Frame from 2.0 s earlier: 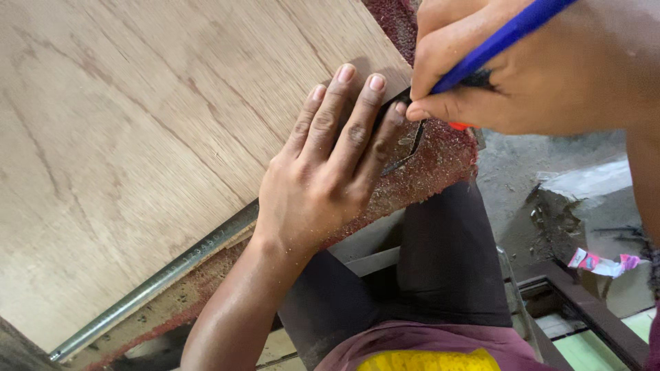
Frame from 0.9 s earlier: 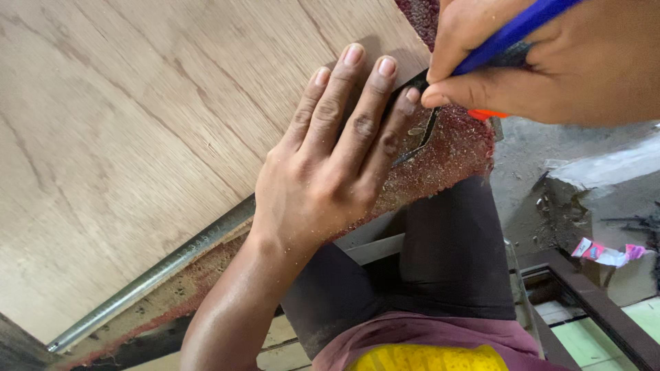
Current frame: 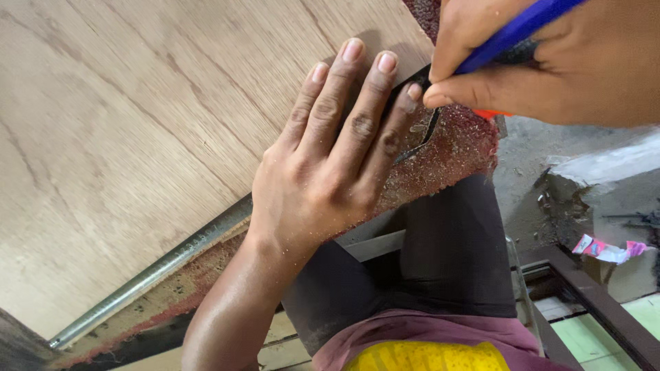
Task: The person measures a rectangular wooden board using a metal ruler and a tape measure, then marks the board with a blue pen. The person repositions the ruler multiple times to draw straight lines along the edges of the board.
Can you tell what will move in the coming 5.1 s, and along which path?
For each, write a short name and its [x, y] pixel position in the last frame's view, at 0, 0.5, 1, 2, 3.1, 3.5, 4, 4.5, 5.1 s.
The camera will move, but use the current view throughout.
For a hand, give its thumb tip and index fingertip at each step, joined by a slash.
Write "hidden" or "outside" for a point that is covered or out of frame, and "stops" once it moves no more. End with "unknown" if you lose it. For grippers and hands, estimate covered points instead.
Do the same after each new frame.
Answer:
blue ballpoint pen: [513, 33] [509, 33] [504, 30] [447, 165] [244, 290] outside [450, 171] [444, 252] [393, 186]
orange tape measure: [490, 112] [488, 109] [489, 109] [479, 85] outside outside outside stops
long metal ruler: hidden hidden hidden outside outside outside [136, 57] outside outside
left hand: [389, 136]/[416, 81] [383, 130]/[413, 80] [383, 132]/[412, 78] [375, 167]/[393, 137] [266, 321]/[159, 253] [93, 284]/[57, 271] [111, 207]/[94, 194] [253, 97]/[249, 99] outside
right hand: [434, 108]/[442, 87] [431, 103]/[438, 87] [428, 106]/[438, 85] [403, 162]/[479, 109] [195, 304]/[231, 269] outside [397, 147]/[399, 157] [410, 206]/[403, 210] [362, 151]/[361, 141]

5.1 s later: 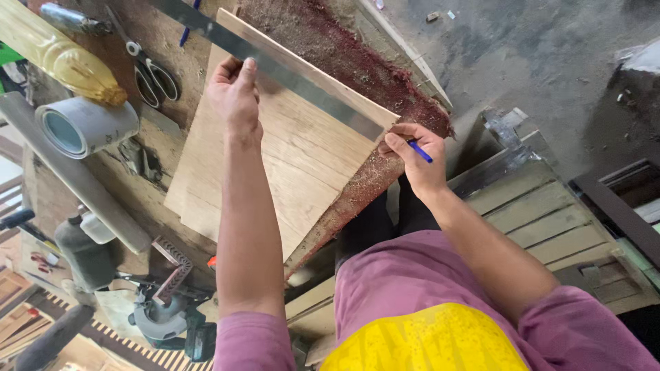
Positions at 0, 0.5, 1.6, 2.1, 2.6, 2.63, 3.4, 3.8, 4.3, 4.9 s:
blue ballpoint pen: [419, 150] [406, 161] [414, 162] [415, 165] [419, 165] [419, 165] [423, 159] stops
left hand: [251, 59]/[247, 58] [259, 63]/[254, 65] [262, 65]/[207, 41] [262, 68]/[203, 36] [264, 67]/[196, 31] [264, 67]/[196, 30] [263, 67]/[194, 32] [262, 63]/[202, 38] [263, 63]/[206, 42] [263, 60]/[209, 40]
right hand: [391, 137]/[391, 128] [382, 137]/[381, 131] [384, 139]/[384, 139] [383, 144]/[382, 139] [386, 141]/[383, 139] [386, 141]/[383, 139] [386, 140]/[384, 137] stops

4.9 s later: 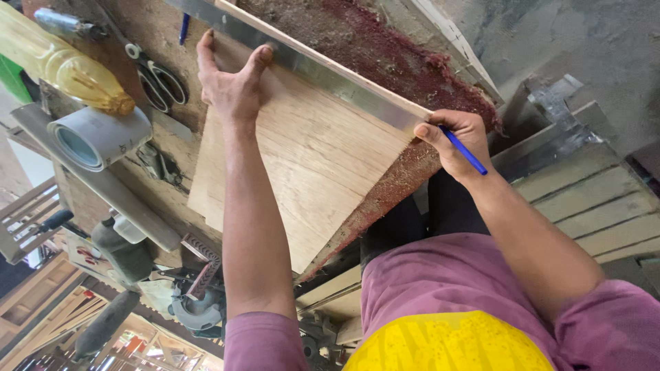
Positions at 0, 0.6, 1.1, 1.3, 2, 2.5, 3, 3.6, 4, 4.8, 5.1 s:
blue ballpoint pen: [462, 149] [463, 149] [460, 148] [458, 147] [453, 156] [530, 151] [585, 148] [539, 153] [518, 156] [519, 159] [512, 160]
long metal ruler: [283, 55] [282, 52] [280, 49] [280, 48] [282, 52] [326, 12] [390, 16] [345, 9] [325, 13] [315, 12] [313, 10]
rectangular plywood board: [307, 144] [307, 144] [307, 144] [307, 144] [306, 142] [354, 160] [363, 178] [353, 173] [338, 172] [334, 174] [340, 175]
left hand: [272, 50]/[213, 31] [273, 45]/[213, 31] [270, 46]/[213, 32] [269, 45]/[208, 31] [274, 46]/[213, 39] [364, 42]/[295, 28] [398, 24]/[320, 5] [395, 70]/[339, 27] [457, 142]/[485, 102] [449, 137]/[476, 107] [449, 137]/[472, 101]
right hand: [419, 131]/[417, 128] [418, 129]/[415, 125] [417, 128]/[413, 126] [415, 129]/[413, 128] [415, 134]/[412, 134] [490, 133]/[483, 127] [526, 128]/[519, 122] [496, 134]/[487, 129] [481, 137]/[473, 130] [474, 146]/[465, 132] [471, 144]/[464, 133]

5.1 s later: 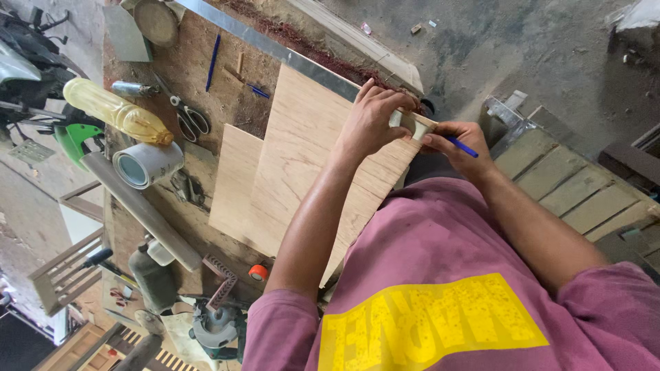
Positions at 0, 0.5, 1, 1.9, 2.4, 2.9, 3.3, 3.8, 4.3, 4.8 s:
blue ballpoint pen: [461, 146] [457, 143] [460, 145] [458, 153] [454, 159] [456, 152] stops
rectangular plywood board: [322, 165] [330, 172] [333, 168] [332, 167] [327, 165] [324, 163] [326, 163] [328, 163] [334, 164] [336, 161]
left hand: [407, 134]/[415, 104] [327, 87]/[288, 73] [294, 51]/[297, 66] [290, 59]/[290, 70] [285, 58]/[287, 70] [286, 61]/[287, 72] [287, 62]/[287, 72] [310, 77]/[278, 78] [320, 77]/[282, 83] [324, 76]/[293, 88]
right hand: [426, 138]/[421, 132] [426, 133]/[420, 130] [429, 136]/[425, 133] [427, 141]/[423, 139] [422, 151]/[419, 138] [422, 149]/[419, 142] [422, 149]/[418, 141] [423, 146]/[420, 140] [431, 142]/[426, 134] [434, 145]/[432, 137]

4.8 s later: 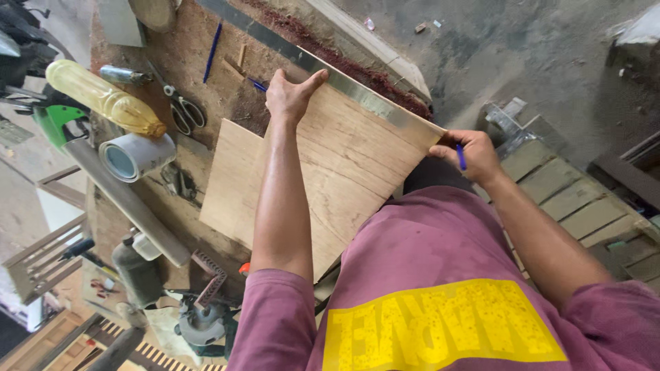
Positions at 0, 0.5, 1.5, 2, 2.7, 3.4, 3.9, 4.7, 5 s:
blue ballpoint pen: [461, 157] [471, 112] [407, 79] [412, 77] [399, 97] [464, 147] [489, 152] [473, 146] [474, 146]
long metal ruler: [307, 61] [315, 63] [314, 60] [315, 60] [340, 72] [352, 83] [336, 76] [315, 71] [315, 72]
left hand: [328, 73]/[293, 82] [333, 71]/[295, 78] [336, 69]/[300, 78] [336, 69]/[300, 75] [337, 67]/[304, 69] [332, 71]/[295, 64] [328, 71]/[295, 76] stops
right hand: [435, 150]/[433, 142] [432, 102]/[427, 96] [371, 85]/[377, 80] [373, 84]/[379, 80] [380, 98]/[396, 97] [437, 138]/[449, 136] [450, 142]/[456, 129] [426, 148]/[431, 136] [427, 149]/[431, 137]

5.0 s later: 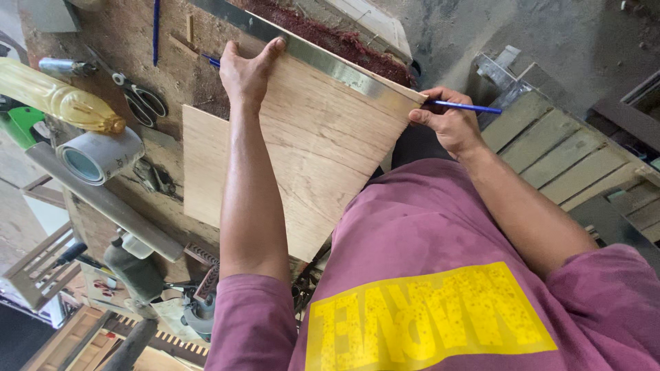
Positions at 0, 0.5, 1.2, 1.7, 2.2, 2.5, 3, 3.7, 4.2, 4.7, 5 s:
blue ballpoint pen: [464, 106] [465, 110] [439, 105] [445, 113] [443, 116] [443, 116] [444, 117] [464, 85] [371, 27] stops
long metal ruler: [280, 40] [281, 41] [257, 29] [251, 33] [253, 34] [252, 35] [253, 37] [254, 32] [265, 34] stops
rectangular plywood board: [309, 142] [309, 144] [303, 158] [299, 162] stops
left hand: [283, 40]/[258, 48] [283, 43]/[257, 50] [292, 43]/[249, 51] [292, 49]/[278, 29] [394, 105]/[310, 58] [394, 106]/[307, 59] [395, 107]/[307, 62] [398, 105]/[311, 60] [404, 99]/[319, 60] stops
right hand: [413, 114]/[417, 100] [415, 114]/[417, 102] [406, 101]/[413, 94] [404, 107]/[410, 100] [403, 110]/[408, 103] [405, 114]/[407, 105] [404, 114]/[408, 106] [431, 63]/[425, 49] [340, 46]/[342, 44] stops

